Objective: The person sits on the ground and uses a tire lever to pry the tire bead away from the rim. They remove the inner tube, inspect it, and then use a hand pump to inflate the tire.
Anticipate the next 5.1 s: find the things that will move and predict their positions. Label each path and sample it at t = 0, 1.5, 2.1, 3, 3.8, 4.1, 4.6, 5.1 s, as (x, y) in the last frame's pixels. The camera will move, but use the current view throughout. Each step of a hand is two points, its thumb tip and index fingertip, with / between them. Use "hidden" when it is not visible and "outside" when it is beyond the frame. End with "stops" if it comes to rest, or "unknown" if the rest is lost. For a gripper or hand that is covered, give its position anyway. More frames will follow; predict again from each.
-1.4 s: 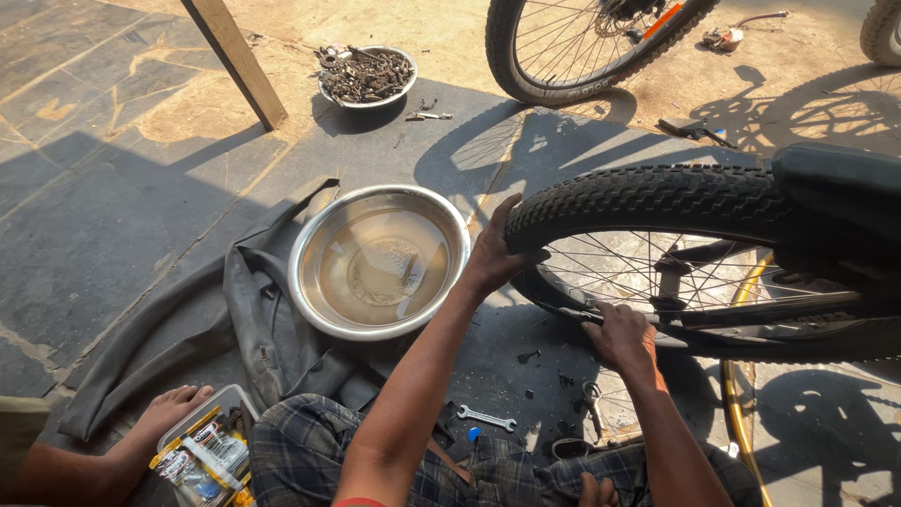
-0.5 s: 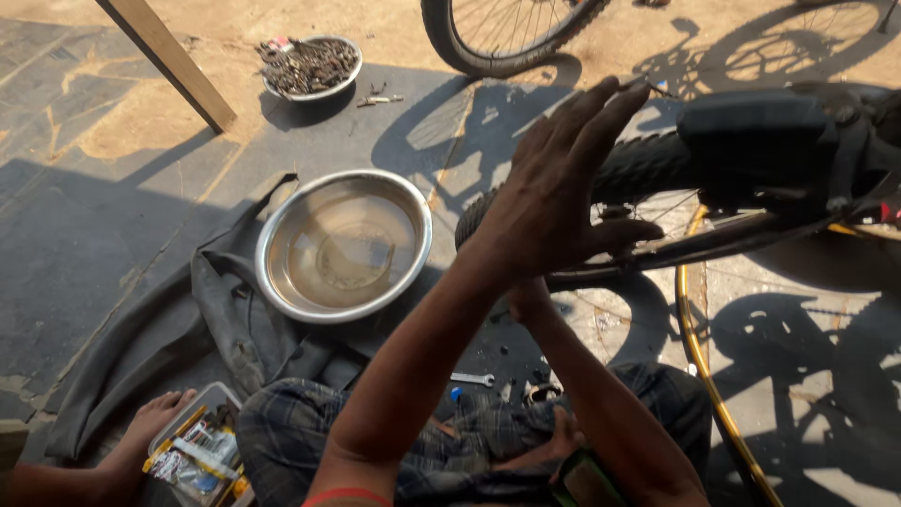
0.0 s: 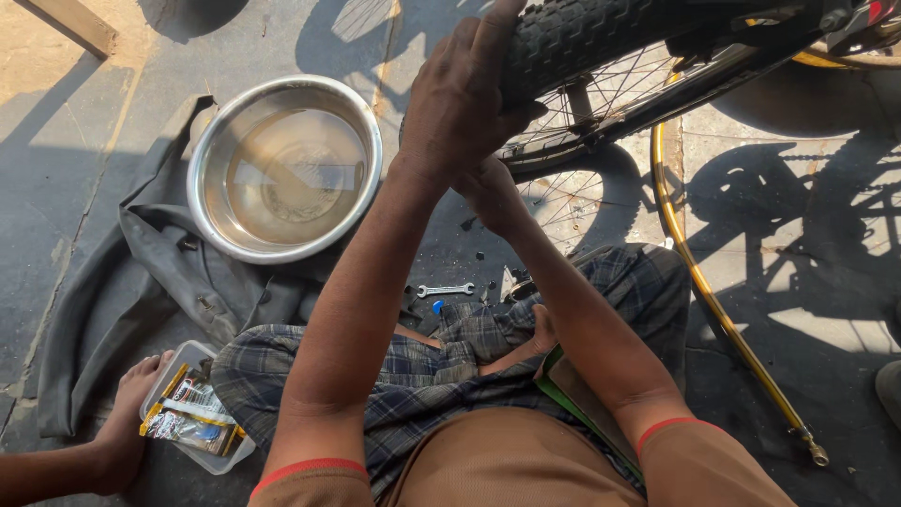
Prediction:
bicycle front wheel with black knobby tire: (591, 85) (576, 84) (578, 78) (579, 84) (569, 76) (573, 78) (565, 74) (570, 84)
left hand: (534, 107)/(510, 0) (530, 104)/(499, 9) (534, 103)/(497, 5) (533, 90)/outside (529, 90)/outside (528, 89)/outside (526, 96)/outside (507, 85)/(497, 31)
right hand: (444, 167)/(443, 164) (453, 192)/(468, 153) (449, 215)/(454, 178) (443, 211)/(462, 179) (423, 195)/(441, 162) (421, 206)/(433, 176) (435, 158)/(424, 156) (467, 123)/(481, 93)

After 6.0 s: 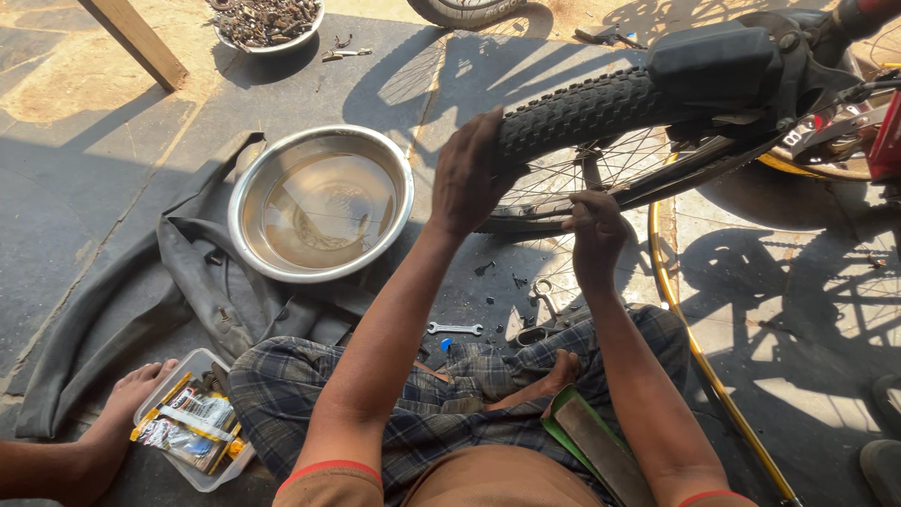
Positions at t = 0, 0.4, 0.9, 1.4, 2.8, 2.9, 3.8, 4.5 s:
bicycle front wheel with black knobby tire: (619, 148) (611, 156) (620, 137) (624, 152) (630, 157) (625, 156) (614, 142) (638, 150)
left hand: (526, 174)/(497, 112) (501, 189)/(478, 156) (511, 160)/(484, 151) (599, 117)/(576, 93) (606, 134)/(580, 53) (549, 152)/(513, 79) (489, 185)/(465, 149) (521, 190)/(494, 172)
right hand: (579, 197)/(576, 189) (590, 218)/(582, 227) (650, 202)/(612, 195) (630, 211)/(590, 212) (502, 164)/(515, 152) (504, 162)/(512, 154) (521, 216)/(524, 205) (500, 235)/(510, 198)

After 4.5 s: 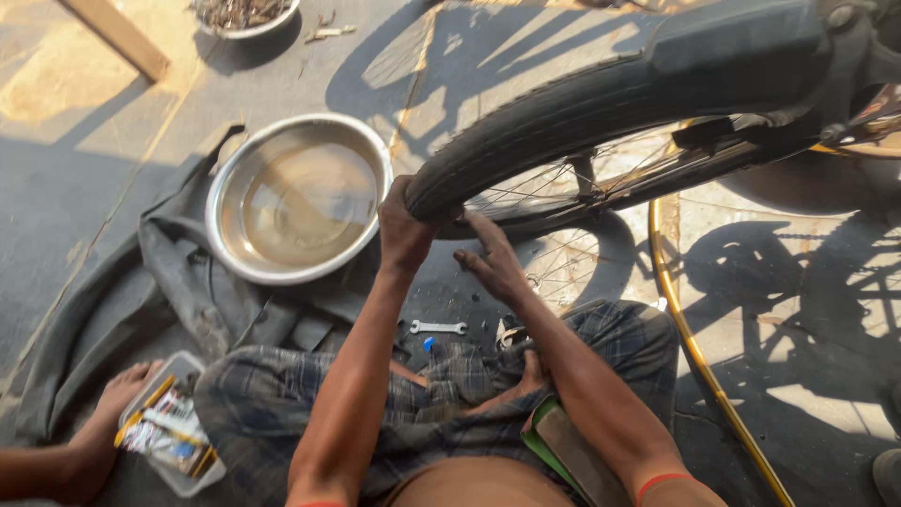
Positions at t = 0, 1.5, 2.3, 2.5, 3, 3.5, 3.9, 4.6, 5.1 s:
bicycle front wheel with black knobby tire: (598, 148) (590, 137) (602, 135) (608, 133) (612, 138) (607, 126) (585, 135) (588, 132) (601, 120)
left hand: (467, 198)/(440, 176) (456, 218)/(432, 187) (574, 130)/(530, 78) (609, 108)/(572, 30) (577, 96)/(562, 56) (507, 123)/(491, 81) (470, 170)/(433, 121) (450, 173)/(421, 142) (589, 100)/(538, 19)
right hand: (459, 239)/(470, 196) (551, 202)/(536, 209) (621, 207)/(560, 204) (621, 210)/(566, 210) (624, 202)/(570, 202) (616, 209)/(568, 206) (611, 208)/(563, 208) (613, 211)/(561, 206) (620, 210)/(561, 206)

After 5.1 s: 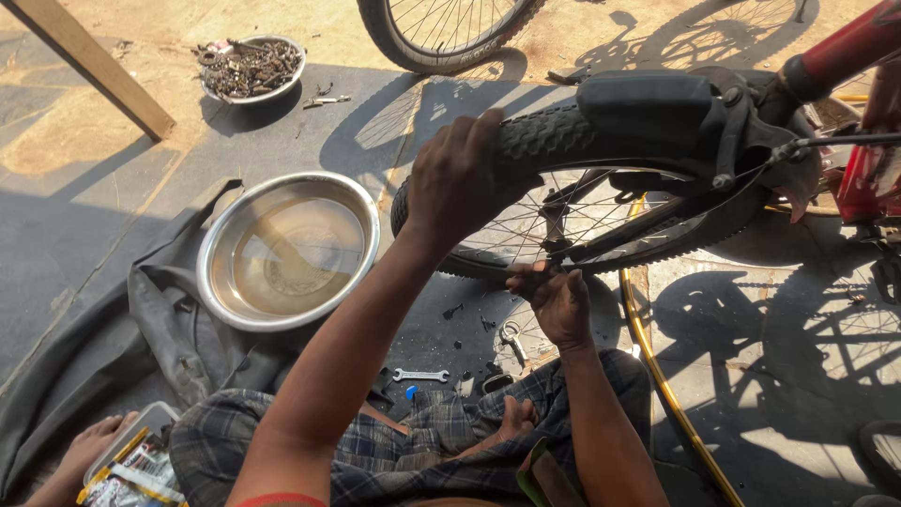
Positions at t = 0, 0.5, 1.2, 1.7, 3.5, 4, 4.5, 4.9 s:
bicycle front wheel with black knobby tire: (560, 197) (569, 204) (560, 208) (562, 217) hidden hidden (425, 265) (464, 245)
left hand: (544, 181)/(498, 118) (536, 181)/(497, 146) (494, 198)/(476, 153) (492, 206)/(475, 144) unknown
right hand: (585, 276)/(533, 270) (512, 271)/(499, 267) (455, 214)/(452, 207) (456, 204)/(467, 187) (468, 349)/(477, 336) (475, 348)/(487, 338) (490, 343)/(502, 333) (490, 346)/(502, 334)

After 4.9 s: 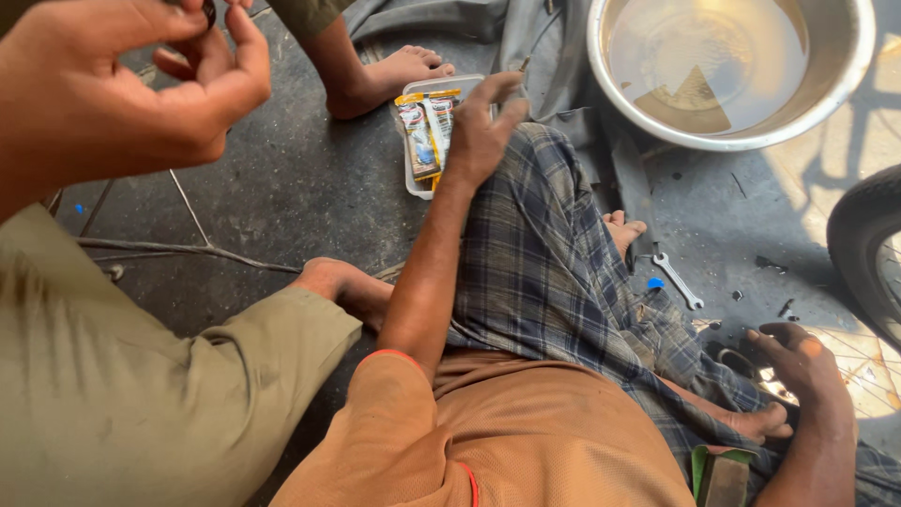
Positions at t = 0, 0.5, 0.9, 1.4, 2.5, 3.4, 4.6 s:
bicycle front wheel with black knobby tire: (870, 253) (870, 253) (870, 253) (870, 253) (870, 253) (870, 253) outside
metal tire lever: hidden hidden hidden hidden (803, 405) (803, 405) (852, 264)
left hand: (525, 107)/(518, 79) (447, 121)/(447, 112) (615, 136)/(623, 105) (669, 256)/(682, 226) (690, 289)/(705, 255) (678, 292)/(693, 257) outside
right hand: (750, 338)/(764, 337) (744, 329)/(755, 328) (756, 344)/(768, 342) (747, 344)/(758, 351) outside outside outside

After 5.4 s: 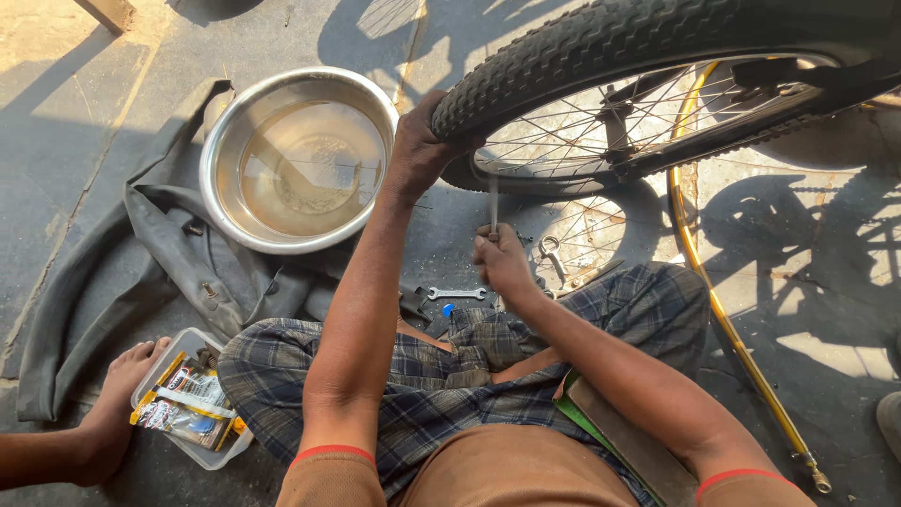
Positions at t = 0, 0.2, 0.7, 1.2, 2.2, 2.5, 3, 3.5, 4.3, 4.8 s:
bicycle front wheel with black knobby tire: (619, 99) (636, 109) (628, 108) (634, 94) (647, 96) (673, 89) (650, 95) (645, 102) (629, 117) (619, 116)
metal tire lever: (494, 218) (505, 216) (532, 208) (511, 194) (446, 221) (451, 219) (459, 216) (533, 153) (510, 188) hidden
left hand: (484, 144)/(468, 111) (493, 155)/(481, 122) (487, 145)/(475, 123) (487, 142)/(476, 121) (484, 165)/(459, 124) (539, 123)/(514, 91) (580, 103)/(547, 37) (534, 119)/(509, 73) (527, 110)/(511, 66) (528, 127)/(517, 91)
right hand: (467, 241)/(467, 243) (379, 281)/(383, 271) (530, 234)/(532, 238) (523, 221)/(520, 223) (417, 230)/(413, 236) (424, 215)/(421, 215) (475, 232)/(471, 227) (557, 182)/(542, 164) (494, 183)/(480, 175) (400, 178)/(378, 172)

